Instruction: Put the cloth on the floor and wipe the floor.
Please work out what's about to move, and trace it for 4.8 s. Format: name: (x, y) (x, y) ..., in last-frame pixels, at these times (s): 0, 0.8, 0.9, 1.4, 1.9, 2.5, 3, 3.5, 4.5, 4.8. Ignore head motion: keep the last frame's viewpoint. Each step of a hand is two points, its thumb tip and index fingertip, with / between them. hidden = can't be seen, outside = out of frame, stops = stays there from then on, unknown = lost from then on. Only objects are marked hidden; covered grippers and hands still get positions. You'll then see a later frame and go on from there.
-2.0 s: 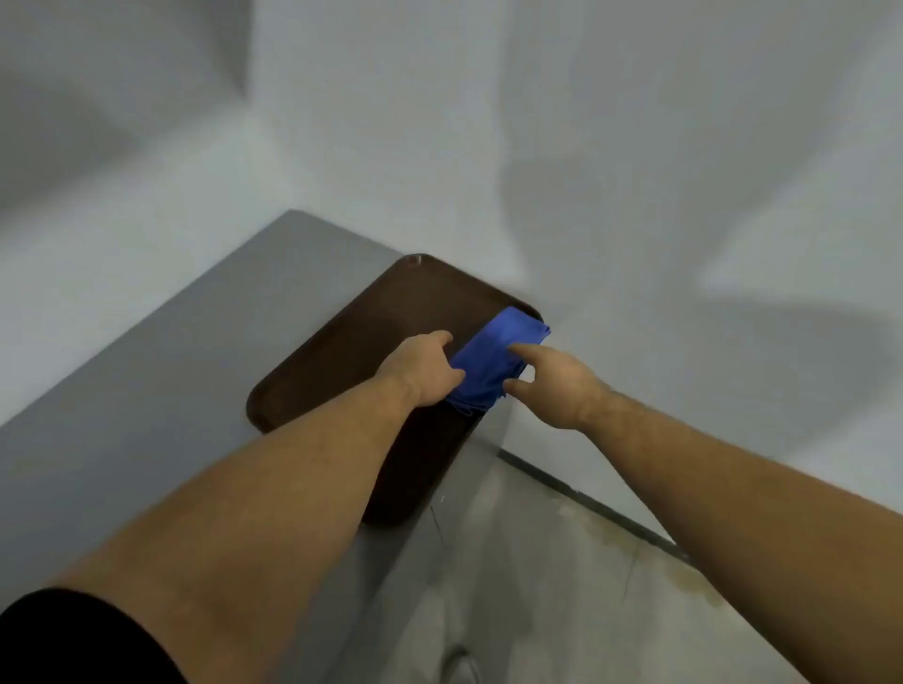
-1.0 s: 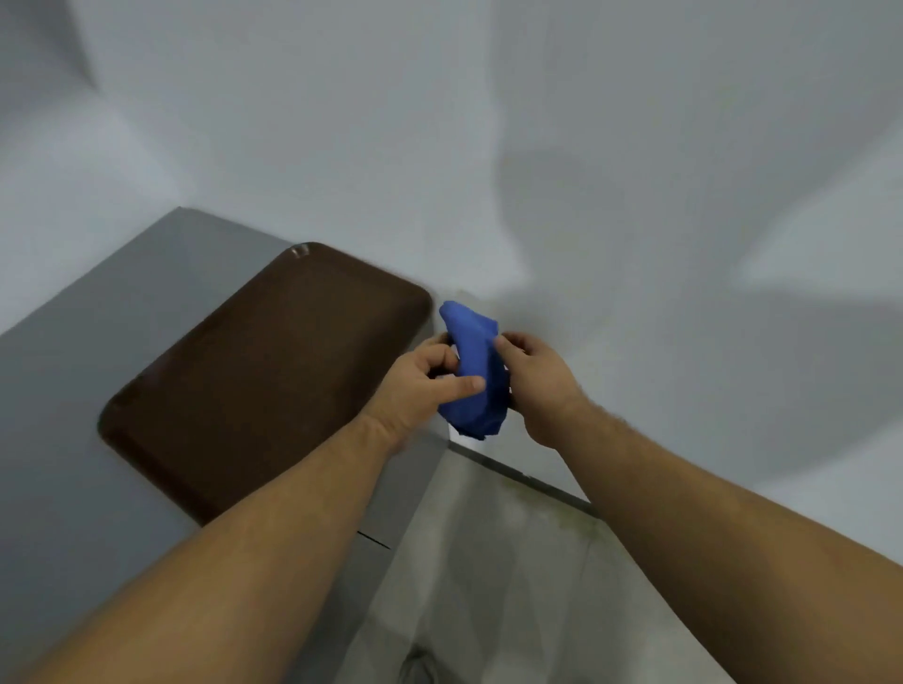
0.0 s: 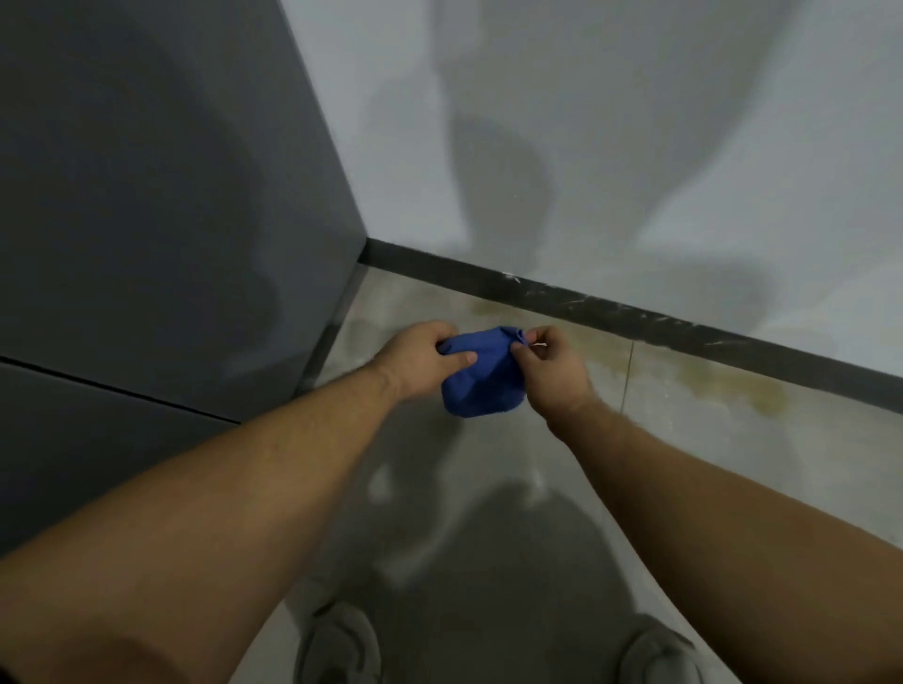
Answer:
blue cloth: (485, 372) (491, 380) (492, 373) (492, 371) (505, 380) (495, 344) (489, 337) (516, 359) (535, 355) (549, 380)
left hand: (473, 353)/(457, 358) (468, 360)/(470, 328) (467, 350)/(472, 320) (456, 353)/(456, 318) (452, 360)/(443, 334) (457, 363)/(439, 332) (470, 350)/(444, 326) (474, 354)/(448, 326) (470, 367)/(454, 328) (481, 359)/(463, 324)
right hand: (516, 340)/(518, 344) (532, 367)/(532, 341) (534, 366)/(529, 343) (461, 368)/(467, 334) (481, 383)/(484, 348) (469, 346)/(480, 313) (465, 337)/(466, 306) (495, 361)/(494, 333) (510, 351)/(525, 320) (521, 380)/(536, 346)

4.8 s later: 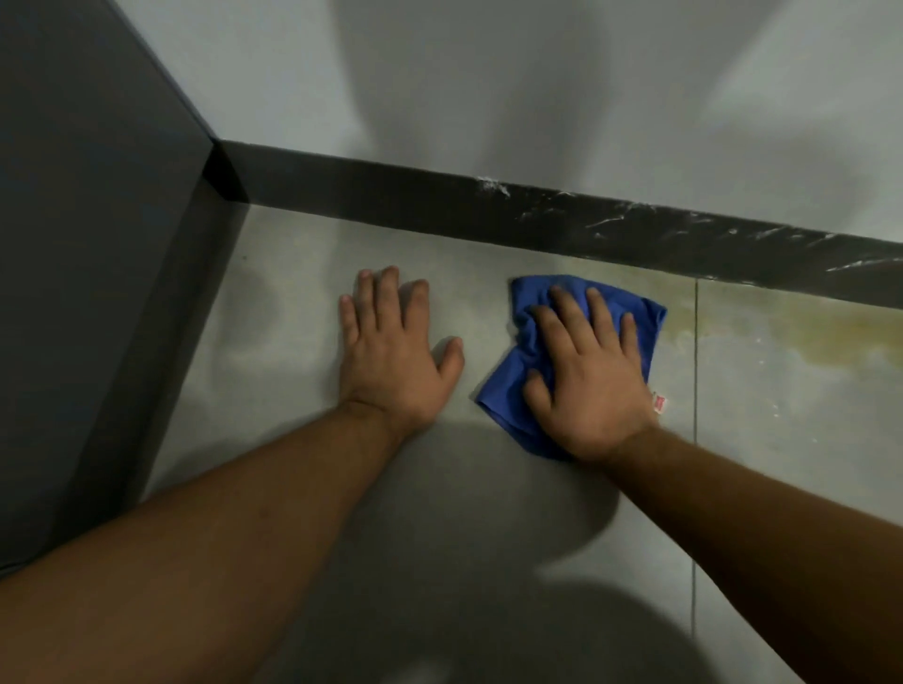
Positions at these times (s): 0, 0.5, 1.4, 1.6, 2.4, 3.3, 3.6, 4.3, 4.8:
blue cloth: (571, 361) (604, 339) (557, 318) (544, 340) (555, 350) (489, 200) (540, 200) (584, 224) (565, 203)
left hand: (453, 340)/(416, 283) (484, 318)/(462, 268) (473, 310)/(454, 263) (479, 311)/(464, 276) (476, 330)/(465, 286) (469, 334)/(461, 281) stops
right hand: (526, 367)/(542, 306) (568, 334)/(584, 279) (533, 316)/(532, 261) (496, 335)/(505, 284) (525, 346)/(524, 297) (487, 241)/(460, 206) (549, 241)/(529, 201) (584, 270)/(567, 233) (579, 256)/(551, 204)

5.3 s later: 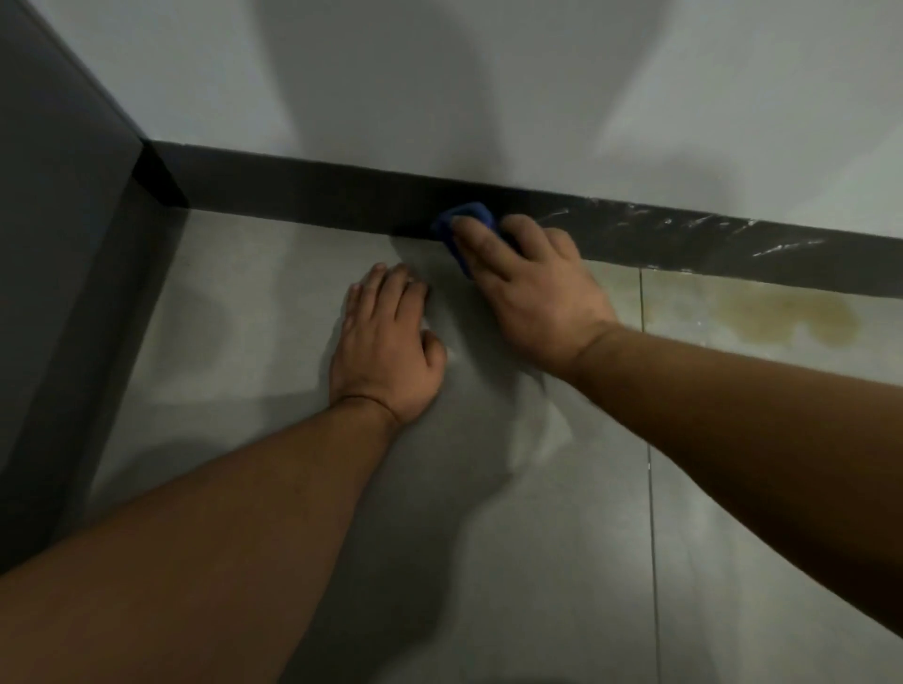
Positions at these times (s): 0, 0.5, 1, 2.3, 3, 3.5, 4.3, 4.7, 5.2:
blue cloth: (480, 234) (568, 242) (551, 221) (595, 335) (668, 368) (676, 339) (701, 347) (674, 417) (674, 360)
left hand: (427, 337)/(417, 285) (427, 331)/(421, 278) (426, 335)/(419, 283) (440, 339)/(427, 284) (553, 357)/(532, 306) (547, 359)/(530, 305) stops
right hand: (497, 285)/(472, 244) (579, 298)/(557, 255) (573, 266)/(551, 235) (553, 331)/(563, 283) (622, 362)/(634, 314) (636, 328)/(649, 286) (653, 335)/(670, 291) (628, 420)/(629, 364) (629, 351)/(639, 300)

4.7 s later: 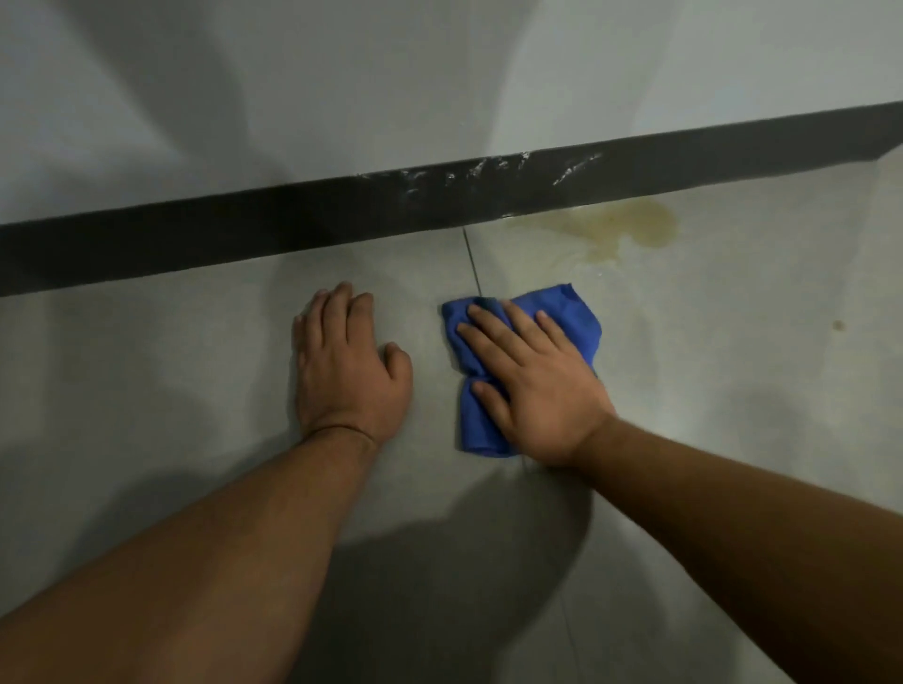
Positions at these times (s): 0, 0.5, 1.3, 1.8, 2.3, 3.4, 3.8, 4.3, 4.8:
blue cloth: (518, 361) (511, 307) (520, 288) (544, 274) (538, 264) (602, 260) (639, 234) (658, 239) (628, 249)
left hand: (387, 346)/(360, 295) (389, 348)/(361, 297) (577, 304)/(541, 247) (579, 288)/(568, 236) (561, 281)/(552, 238) (621, 288)/(636, 238) (661, 262)/(671, 216) (684, 262)/(693, 217) (651, 276)/(661, 229)
right hand: (475, 379)/(469, 324) (464, 311)/(466, 259) (661, 312)/(680, 286) (670, 310)/(679, 286) (675, 312)/(681, 286) (699, 319)/(709, 293) (717, 313)/(722, 292) (721, 315)/(722, 296) (724, 317)/(725, 298)

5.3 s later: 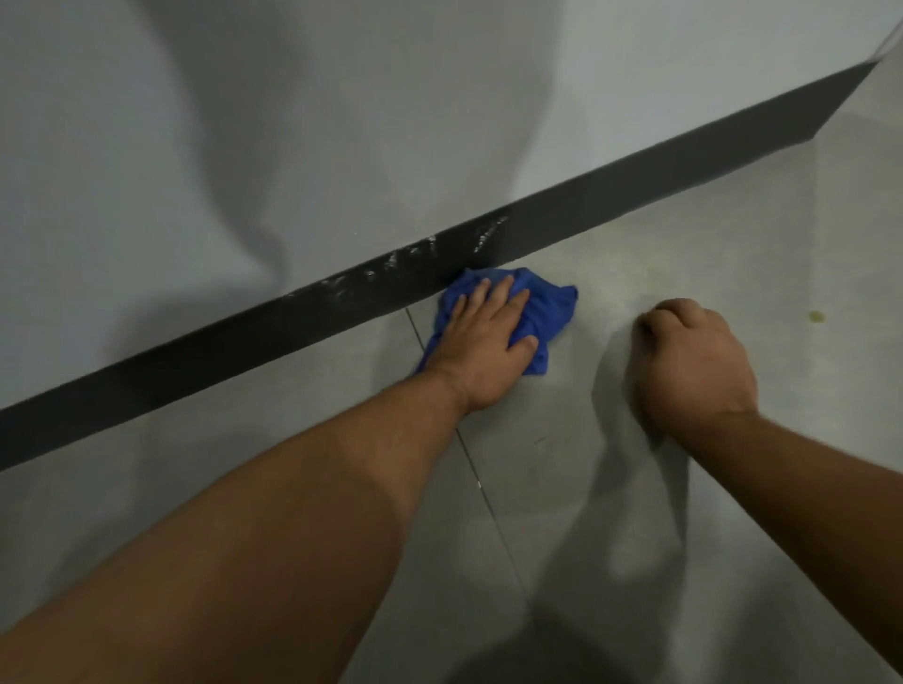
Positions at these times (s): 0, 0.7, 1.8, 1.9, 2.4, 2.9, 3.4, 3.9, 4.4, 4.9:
blue cloth: (499, 319) (512, 319) (548, 247) (540, 259) (492, 293) (425, 291) (372, 312) (298, 337) (281, 343) (475, 318)
left hand: (528, 334)/(520, 286) (388, 407)/(373, 367) (390, 409)/(372, 371) (388, 409)/(371, 371) (353, 420)/(338, 385) (303, 440)/(281, 405) (304, 442)/(282, 405) (295, 443)/(276, 402) (308, 436)/(269, 395) (288, 449)/(267, 406)
right hand: (654, 340)/(650, 324) (503, 290)/(509, 290) (505, 279)/(507, 263) (496, 287)/(492, 274) (447, 314)/(448, 299) (431, 258)/(438, 242) (383, 296)/(381, 280) (292, 338)/(285, 319) (263, 351)/(256, 331) (485, 248)/(472, 245)

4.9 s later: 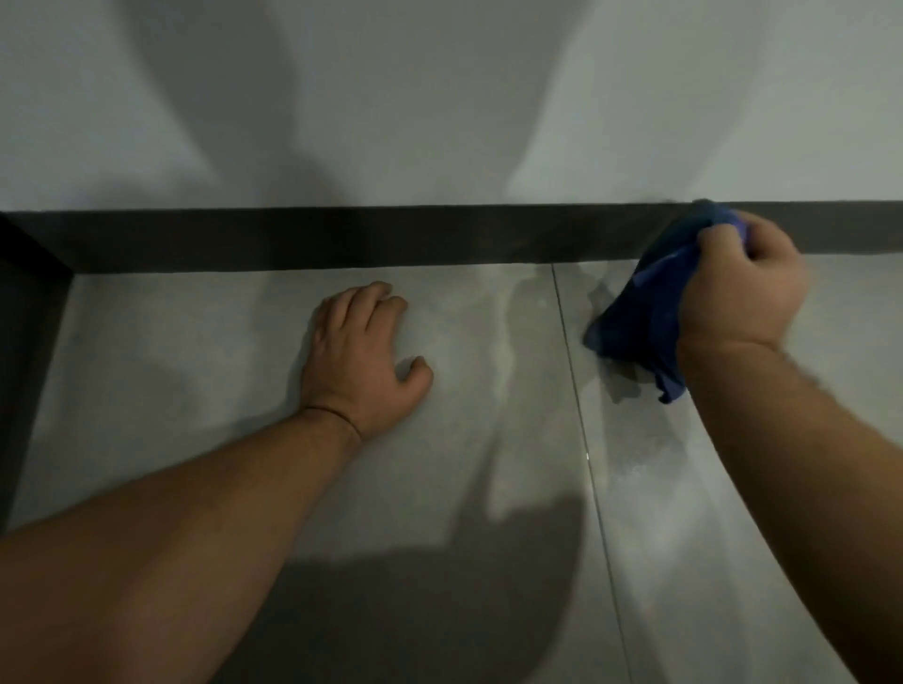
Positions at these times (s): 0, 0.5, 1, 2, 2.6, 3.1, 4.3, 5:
blue cloth: (663, 299) (628, 280) (438, 281) (507, 276) (613, 272) (542, 284) (452, 368) (470, 385)
left hand: (421, 358)/(397, 309) (409, 367)/(378, 315) (410, 366)/(375, 308) (401, 364)/(367, 310) (399, 365)/(366, 313) (399, 367)/(366, 313) (388, 356)/(375, 339) (421, 364)/(359, 311)
right hand: (718, 235)/(700, 228) (602, 292)/(610, 266) (431, 297)/(420, 264) (515, 292)/(503, 270) (602, 291)/(598, 269) (555, 248)/(567, 235) (502, 355)/(510, 331) (535, 363)/(548, 331)

